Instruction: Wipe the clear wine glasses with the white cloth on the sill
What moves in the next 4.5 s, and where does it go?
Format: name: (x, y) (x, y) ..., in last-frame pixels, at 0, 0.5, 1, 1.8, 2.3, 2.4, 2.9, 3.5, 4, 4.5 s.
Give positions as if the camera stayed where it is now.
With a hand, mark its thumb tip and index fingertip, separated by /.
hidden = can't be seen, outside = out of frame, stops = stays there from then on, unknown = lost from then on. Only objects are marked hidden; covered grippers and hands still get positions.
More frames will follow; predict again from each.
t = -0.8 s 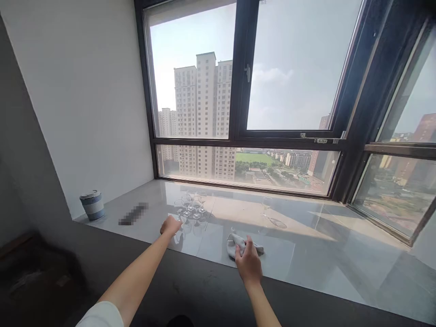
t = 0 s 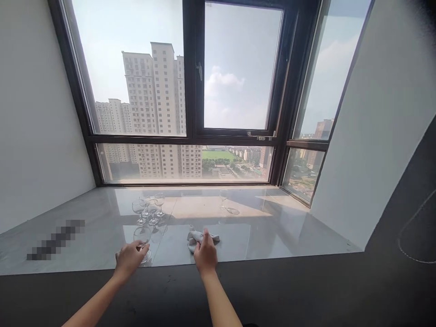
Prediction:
white cloth: (201, 240) (200, 239) (199, 238) (158, 233) (160, 234) (161, 234) (160, 234) (162, 229) (162, 226) (169, 214)
clear wine glass: (142, 242) (163, 239) (166, 239) (162, 243) (165, 243) (165, 243) (165, 243) (164, 239) (162, 238) (166, 241)
left hand: (146, 242)/(144, 243) (167, 248)/(167, 243) (170, 248)/(170, 243) (171, 252)/(172, 246) (171, 253)/(172, 250) (172, 253)/(172, 251) (170, 252)/(169, 255) (169, 251)/(170, 251) (167, 251)/(170, 249) (167, 247)/(167, 254)
right hand: (201, 242)/(203, 227) (199, 242)/(202, 226) (201, 246)/(203, 228) (161, 236)/(154, 214) (157, 235)/(156, 215) (157, 233)/(157, 215) (154, 233)/(157, 216) (153, 233)/(157, 217) (153, 230)/(159, 216) (178, 210)/(179, 203)

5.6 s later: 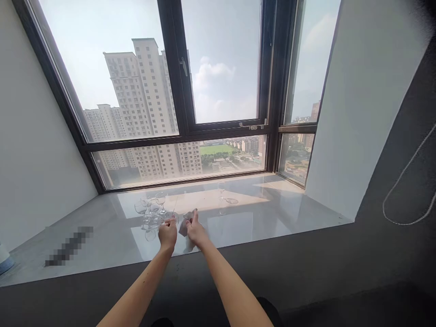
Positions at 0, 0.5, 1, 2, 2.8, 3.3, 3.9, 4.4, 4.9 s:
white cloth: (187, 225) (183, 227) (185, 221) (197, 223) (203, 227) (215, 227) (211, 227) stops
clear wine glass: (166, 219) (181, 217) (225, 199) (234, 201) stops
left hand: (174, 217)/(175, 230) (191, 226)/(193, 223) (191, 232)/(187, 224) (190, 239)/(195, 225) (186, 237)/(189, 235) (186, 237)/(190, 235) (174, 232)/(177, 233) (129, 233)/(127, 235) (91, 241)/(81, 245)
right hand: (189, 221)/(193, 209) (185, 226)/(193, 202) (221, 205)/(233, 193) (207, 216)/(210, 204) (201, 230)/(201, 217) (202, 232)/(204, 220) stops

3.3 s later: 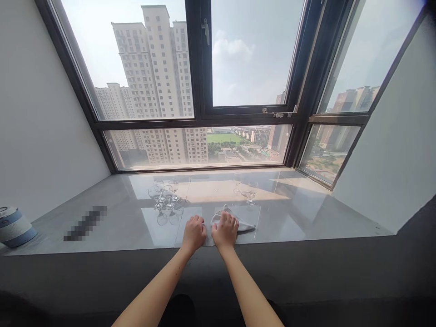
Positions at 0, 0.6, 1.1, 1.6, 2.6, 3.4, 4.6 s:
white cloth: (232, 221) (228, 220) (227, 220) (228, 221) (226, 222) (225, 222) (177, 204)
clear wine glass: (160, 202) (160, 202) (160, 202) (160, 202) (155, 207) (175, 223) (178, 222)
left hand: (201, 227)/(204, 226) (188, 220)/(191, 222) (142, 215)/(139, 217) (105, 219)/(96, 222) (159, 205)/(157, 200) (181, 229)/(183, 227) (183, 232)/(185, 229)
right hand: (217, 224)/(220, 212) (220, 224)/(218, 213) (220, 224)/(218, 213) (220, 225)/(219, 215) (218, 225)/(219, 216) (217, 225)/(222, 216) (166, 215)/(170, 197)

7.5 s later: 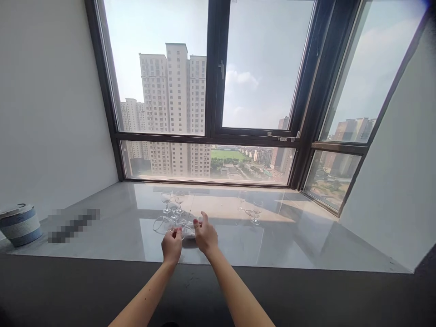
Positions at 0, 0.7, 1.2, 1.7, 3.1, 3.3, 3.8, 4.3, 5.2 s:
white cloth: (192, 233) (204, 228) (204, 228) (204, 228) (204, 228) (204, 228) (204, 228) (204, 228) (205, 233)
clear wine glass: (165, 227) (250, 215) (249, 209) (243, 200) (250, 204) (250, 204) (247, 202) stops
left hand: (181, 227)/(183, 233) (202, 240)/(197, 232) (200, 240)/(199, 237) (199, 241)/(199, 238) (199, 241)/(200, 238) (199, 241)/(200, 237) (199, 241)/(200, 237) (199, 241)/(200, 238) (176, 221)/(170, 217)
right hand: (195, 220)/(201, 211) (244, 215)/(258, 208) (246, 216)/(257, 206) (240, 205)/(245, 193) (246, 203)/(253, 192) (252, 207)/(255, 193) (243, 203)/(250, 193) (240, 200)/(250, 191) (199, 246)/(206, 223)

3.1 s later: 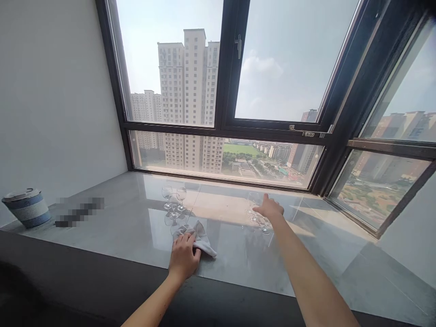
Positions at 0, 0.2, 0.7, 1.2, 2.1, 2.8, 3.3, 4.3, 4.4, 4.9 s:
white cloth: (199, 241) (199, 241) (199, 241) (199, 241) (199, 246) (204, 245) (206, 247) (202, 249) stops
clear wine glass: (173, 210) (173, 210) (173, 210) (173, 210) (169, 216) (174, 224) (182, 233) stops
left hand: (196, 247)/(198, 243) (196, 247)/(198, 242) (195, 247)/(198, 242) (195, 247)/(198, 244) (175, 220)/(169, 215) (178, 232)/(179, 230) (184, 245)/(184, 240) stops
right hand: (255, 208)/(265, 195) (261, 214)/(267, 198) (252, 208)/(261, 197) (248, 204)/(261, 195) (195, 253)/(205, 227) (201, 249)/(207, 227) (207, 244)/(214, 228) (205, 244)/(212, 228) (204, 244)/(212, 228) (209, 246)/(211, 227)

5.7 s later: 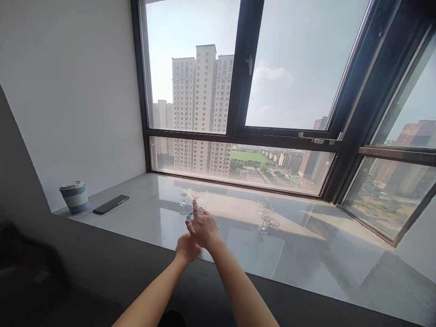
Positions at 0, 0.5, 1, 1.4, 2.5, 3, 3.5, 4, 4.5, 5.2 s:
white cloth: (194, 218) (196, 217) (196, 219) (195, 219) (200, 208) (194, 228) (195, 227) (212, 231) stops
clear wine glass: (193, 228) (194, 227) (195, 228) (195, 227) (196, 227) (173, 221) (172, 223) (185, 220) (205, 204) (251, 199)
left hand: (197, 242)/(198, 237) (197, 241)/(198, 235) (196, 238)/(197, 242) (197, 238)/(197, 242) (198, 233)/(199, 233) (186, 222)/(187, 233) (185, 222)/(189, 228) unknown
right hand: (189, 221)/(194, 201) (185, 220)/(193, 204) (191, 217)/(194, 202) (192, 219)/(196, 202) (204, 204)/(207, 193) (198, 222)/(201, 213) (200, 219)/(205, 208) (186, 231)/(192, 204) (201, 208)/(213, 191) (247, 200)/(248, 187)

